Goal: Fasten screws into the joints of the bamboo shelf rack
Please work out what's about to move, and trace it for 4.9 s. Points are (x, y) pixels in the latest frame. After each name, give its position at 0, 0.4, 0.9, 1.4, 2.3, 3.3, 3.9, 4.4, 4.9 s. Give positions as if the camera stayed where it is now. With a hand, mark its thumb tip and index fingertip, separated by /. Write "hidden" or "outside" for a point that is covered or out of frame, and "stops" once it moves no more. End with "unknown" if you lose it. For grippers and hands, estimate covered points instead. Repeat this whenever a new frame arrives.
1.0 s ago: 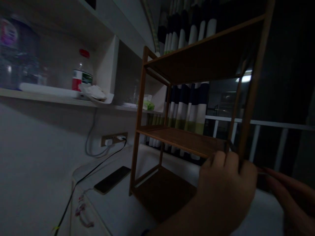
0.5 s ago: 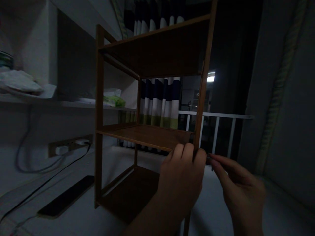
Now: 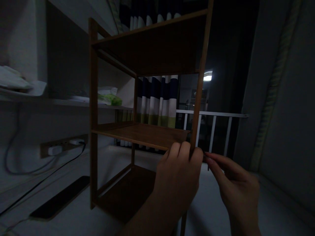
metal L-shaped hex key: (208, 165) (207, 167) (208, 172) (207, 164) (207, 150) (204, 156) (203, 167) (204, 173) (205, 159)
right hand: (207, 162)/(207, 155) (207, 163)/(205, 156) (208, 167)/(206, 160) (207, 168)/(205, 163) (209, 160)/(208, 149) (206, 160)/(206, 159) (204, 161)/(205, 159) (204, 169)/(203, 160) (207, 162)/(203, 157)

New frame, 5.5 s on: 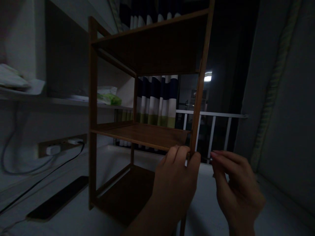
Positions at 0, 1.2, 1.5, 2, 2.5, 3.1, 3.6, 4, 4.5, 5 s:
metal L-shaped hex key: (209, 159) (200, 152) (203, 162) (202, 170) (206, 169) (208, 158) (204, 150) (203, 158) (202, 171) (202, 171)
right hand: (214, 166)/(211, 157) (203, 163)/(199, 153) (204, 169)/(205, 167) (206, 187)/(198, 179) (207, 178)/(204, 171) (214, 174)/(207, 162) (205, 160)/(203, 142) (207, 170)/(200, 157) (206, 195)/(195, 185) (215, 201)/(210, 190)

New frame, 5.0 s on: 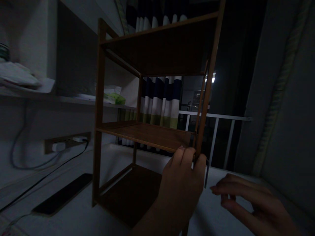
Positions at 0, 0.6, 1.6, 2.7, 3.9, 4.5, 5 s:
metal L-shaped hex key: (207, 173) (208, 174) (208, 150) (208, 174) (209, 149) (208, 161) (207, 174)
right hand: (220, 204)/(215, 193) (214, 207)/(205, 182) (213, 171)/(209, 151) (224, 220)/(213, 191) (220, 171)/(211, 147) (213, 175)/(203, 161) (216, 206)/(207, 188)

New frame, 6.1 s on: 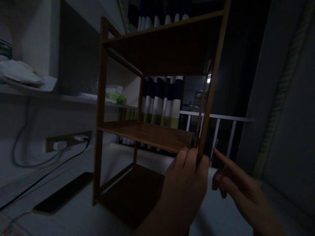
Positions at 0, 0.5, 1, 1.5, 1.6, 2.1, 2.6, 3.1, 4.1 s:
metal L-shaped hex key: (215, 149) (210, 162) (210, 175) (211, 176) (210, 176) (212, 174) (216, 151) (213, 152) (208, 153)
right hand: (220, 175)/(215, 151) (218, 180)/(207, 165) (223, 209)/(209, 190) (237, 201)/(218, 172) (225, 191)/(213, 169) (224, 203)/(215, 181) (226, 176)/(218, 150) (217, 182)/(205, 169) (223, 171)/(210, 154)

